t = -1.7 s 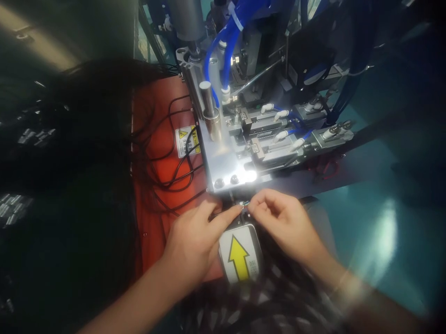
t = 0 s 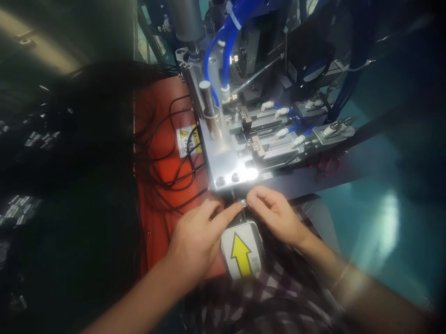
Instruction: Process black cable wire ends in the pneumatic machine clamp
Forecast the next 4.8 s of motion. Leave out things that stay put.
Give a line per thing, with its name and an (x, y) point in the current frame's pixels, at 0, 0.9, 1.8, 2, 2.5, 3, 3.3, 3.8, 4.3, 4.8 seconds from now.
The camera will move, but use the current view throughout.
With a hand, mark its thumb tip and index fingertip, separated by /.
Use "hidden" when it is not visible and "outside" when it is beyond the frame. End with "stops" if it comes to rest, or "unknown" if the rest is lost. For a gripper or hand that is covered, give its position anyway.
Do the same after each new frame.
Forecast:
black cable with stripped wire ends: (243, 203) (239, 204) (239, 206) (237, 206) (238, 207) (195, 216) (194, 221) (199, 218) stops
left hand: (220, 217)/(239, 205) (224, 221)/(232, 208) (219, 219)/(232, 209) (219, 219)/(231, 208) (219, 218)/(231, 209) (179, 216)/(180, 215) (171, 228)/(179, 229) (167, 233)/(187, 223) (174, 250)/(193, 221) (178, 246)/(192, 220)

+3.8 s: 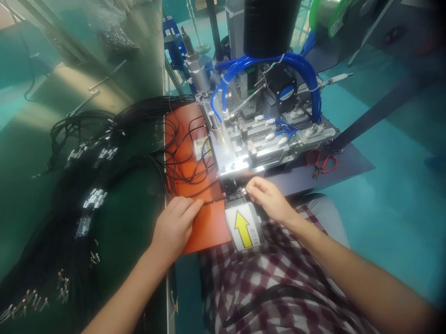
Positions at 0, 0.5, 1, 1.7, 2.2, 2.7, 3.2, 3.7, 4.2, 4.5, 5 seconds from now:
black cable with stripped wire ends: (210, 201) (211, 202) (212, 201) (212, 202) (210, 203) (208, 185) (210, 187) (205, 191) (201, 180) stops
black cable with stripped wire ends: hidden hidden hidden hidden hidden hidden hidden hidden (129, 305) (160, 255) (163, 257)
left hand: (189, 209)/(202, 204) (194, 222)/(206, 202) (196, 221)/(206, 201) (197, 220)/(201, 204) (196, 220)/(201, 205) (194, 204)/(201, 188) (192, 205)/(200, 188) (181, 204)/(200, 185) (176, 202)/(199, 184) (177, 198)/(200, 184) (178, 198)/(198, 184)
right hand: (246, 187)/(253, 196) (246, 187)/(253, 196) (247, 186)/(252, 197) (255, 197)/(243, 193) (282, 223)/(276, 216) (278, 258)/(275, 256) (260, 284)/(259, 289) (183, 321)/(157, 320) (136, 323)/(128, 322) (174, 268)/(165, 266) (185, 255)/(174, 257)

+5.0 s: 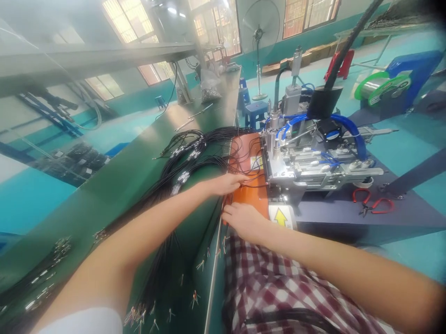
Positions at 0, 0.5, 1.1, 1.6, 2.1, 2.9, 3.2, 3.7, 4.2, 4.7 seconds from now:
black cable with stripped wire ends: (222, 219) (230, 215) (239, 202) (257, 201) (254, 200) (280, 202) (285, 198) (279, 197) stops
left hand: (239, 185)/(253, 181) (239, 186)/(252, 185) (207, 166)/(203, 160) (214, 163)/(210, 159) (234, 174)/(237, 172) (278, 206)/(279, 208) (282, 200)/(285, 205) (278, 200)/(280, 204) (277, 198)/(278, 204) (276, 197)/(276, 203)
right hand: (235, 223)/(228, 223) (242, 227)/(233, 226) (248, 222)/(240, 225) (263, 215)/(254, 215) (264, 213)/(253, 206) (290, 205)/(289, 211) (294, 201)/(290, 202) (287, 199)/(285, 198) (285, 202)/(282, 199) (285, 206)/(281, 194)

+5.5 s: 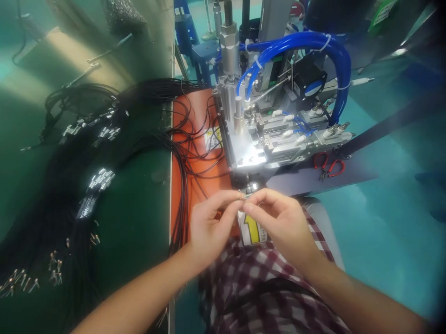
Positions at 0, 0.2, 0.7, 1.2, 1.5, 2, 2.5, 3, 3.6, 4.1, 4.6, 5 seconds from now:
black cable with stripped wire ends: (244, 199) (248, 198) (250, 199) (254, 210) (254, 211) (247, 201) stops
left hand: (241, 203)/(245, 200) (245, 204)/(248, 201) (247, 206)/(248, 205) (253, 214)/(254, 215) (254, 216)/(255, 217) (249, 206)/(246, 210) (246, 202)/(243, 207) (244, 200)/(242, 207) (245, 201)/(243, 208) (246, 200)/(242, 210) (247, 201)/(242, 210) (249, 202)/(246, 209)
right hand: (245, 203)/(248, 210) (248, 203)/(251, 209) (254, 205)/(253, 208) (257, 208)/(258, 214) (257, 207)/(259, 215) (255, 196)/(254, 204) (247, 197)/(249, 204) (247, 201)/(248, 207) (247, 196)/(247, 203) (250, 194)/(248, 202) (253, 193)/(254, 206) (250, 198)/(253, 209)

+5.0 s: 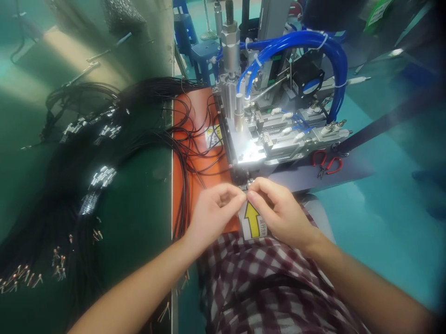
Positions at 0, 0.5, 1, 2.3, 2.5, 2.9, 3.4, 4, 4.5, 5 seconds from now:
black cable with stripped wire ends: (246, 193) (256, 180) stops
left hand: (249, 197)/(246, 204) (248, 187)/(255, 186) (241, 188)/(251, 183) stops
right hand: (250, 193)/(253, 203) (263, 176)/(269, 186) (259, 176)/(263, 186) (260, 178)/(262, 187) (260, 179)/(262, 187) (259, 178)/(262, 186) (259, 179)/(261, 187) (260, 181)/(262, 188) (260, 179)/(262, 185) (262, 177)/(263, 188)

